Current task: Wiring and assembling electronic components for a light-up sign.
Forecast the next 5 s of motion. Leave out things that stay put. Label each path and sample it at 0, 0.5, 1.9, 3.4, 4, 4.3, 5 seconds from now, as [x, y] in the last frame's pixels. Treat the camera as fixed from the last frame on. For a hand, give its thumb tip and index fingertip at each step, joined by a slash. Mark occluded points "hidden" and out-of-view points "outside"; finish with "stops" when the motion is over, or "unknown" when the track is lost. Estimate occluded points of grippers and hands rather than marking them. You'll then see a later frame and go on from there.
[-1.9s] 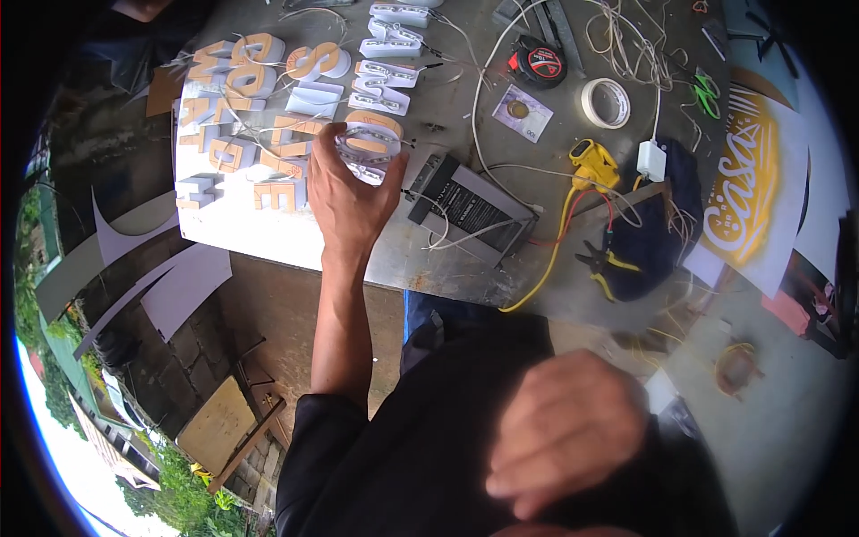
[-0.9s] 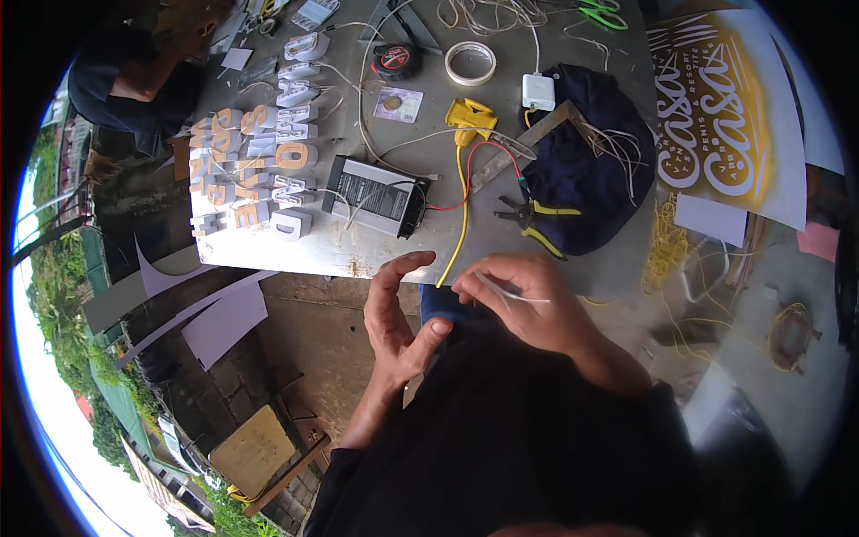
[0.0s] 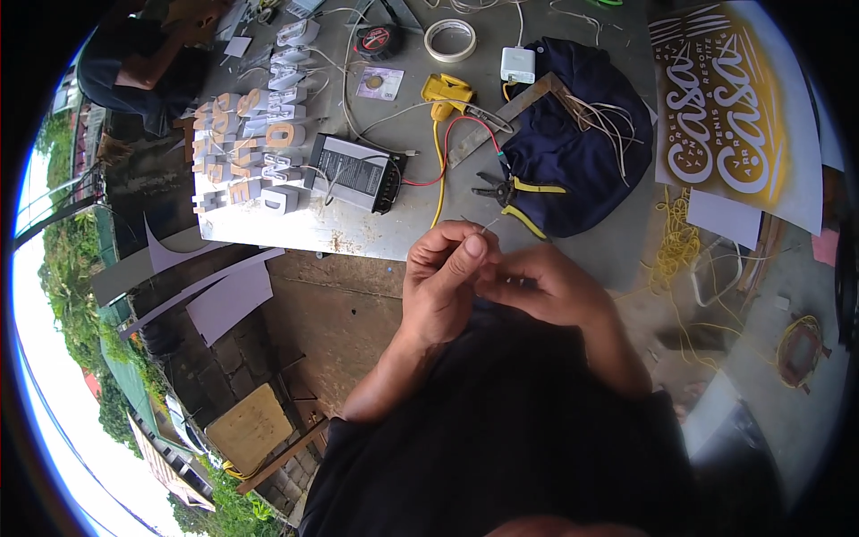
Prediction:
white LED letter O with wire leads: hidden hidden hidden [466, 222] [457, 193] stops
left hand: [471, 237]/[483, 233] [500, 218]/[498, 210] [467, 198]/[467, 193] [447, 201]/[448, 196] [436, 192]/[437, 185] [437, 193]/[435, 184] [440, 199]/[437, 190]
right hand: [489, 289]/[487, 282] [524, 216]/[520, 200] [474, 241]/[491, 236] [505, 155]/[512, 150] [484, 153]/[473, 150] [478, 155]/[468, 152] [473, 163]/[466, 157]

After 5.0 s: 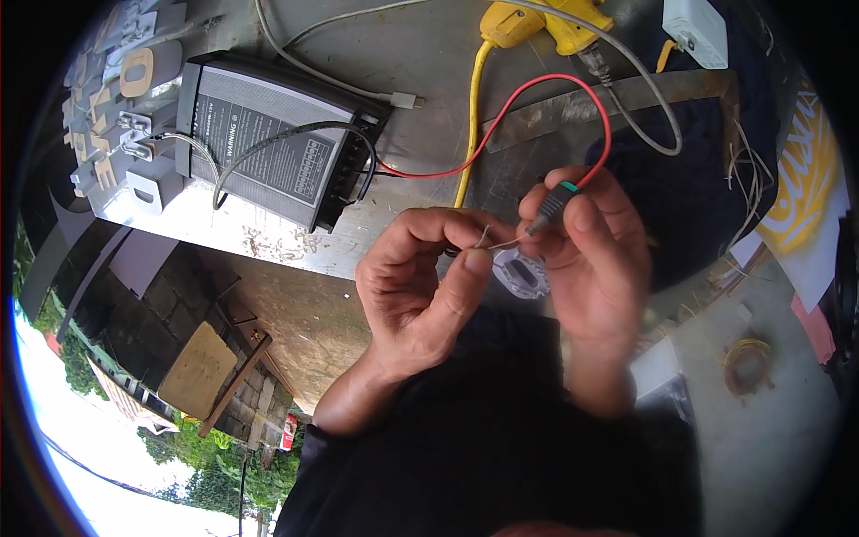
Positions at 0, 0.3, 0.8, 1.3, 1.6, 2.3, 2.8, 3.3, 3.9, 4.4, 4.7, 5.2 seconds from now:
white LED letter O with wire leads: [519, 273] [521, 275] [530, 282] [535, 278] [535, 276] [534, 277] [537, 279] [539, 278] [527, 303] [488, 345] [465, 368] [110, 303]
red cable with barrel plug: [537, 79] [536, 79] [535, 77] [541, 72] [540, 67] [536, 64] [534, 64] [538, 66] [524, 64] [506, 76] [506, 76] hidden
left hand: [478, 258]/[475, 237] [478, 254]/[474, 232] [466, 249]/[476, 223] [481, 259]/[475, 209] [479, 253]/[480, 225] [478, 248]/[493, 233] [477, 248]/[491, 232] [480, 247]/[493, 231] [485, 239]/[470, 211] [547, 332]/[542, 293] [641, 461]/[651, 414] unknown
right hand: [578, 203]/[559, 171] [558, 212]/[550, 175] [538, 219]/[533, 188] [538, 211]/[528, 184] [534, 216]/[526, 188] [531, 207]/[526, 190] [530, 208]/[524, 195] [529, 203]/[524, 193] [592, 163]/[603, 152] [525, 293]/[516, 251] [500, 328]/[493, 286] [120, 258]/[145, 200]

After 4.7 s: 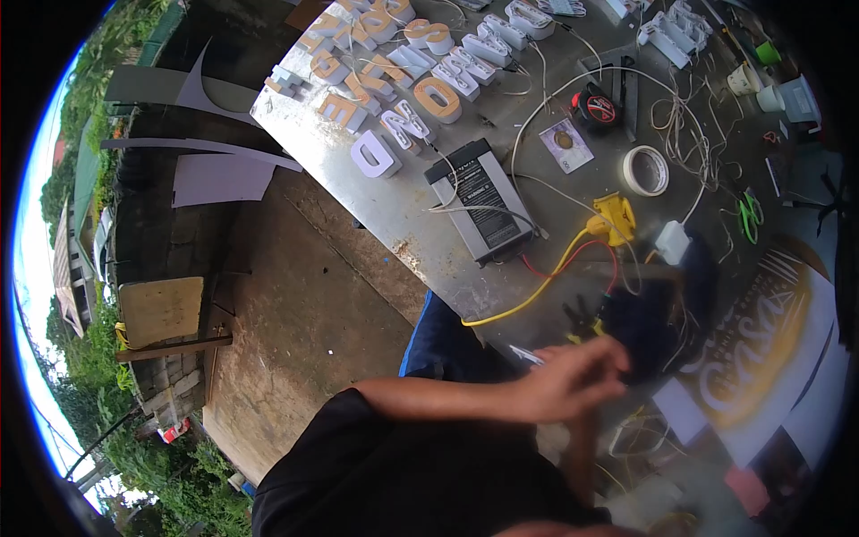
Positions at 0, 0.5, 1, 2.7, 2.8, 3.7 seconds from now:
white LED letter O with wire leads: [526, 356] [478, 204] [416, 102] [431, 95] stops
left hand: [617, 390]/[619, 364] [477, 235]/[476, 143] [406, 117]/[430, 83] [387, 159]/[426, 118] [388, 157]/[427, 118] [377, 145]/[396, 104]
right hand: [539, 353]/[545, 328] [516, 206]/[513, 199] [485, 116]/[490, 107] [525, 163]/[512, 135] [531, 164]/[516, 136] [438, 165]/[446, 159]

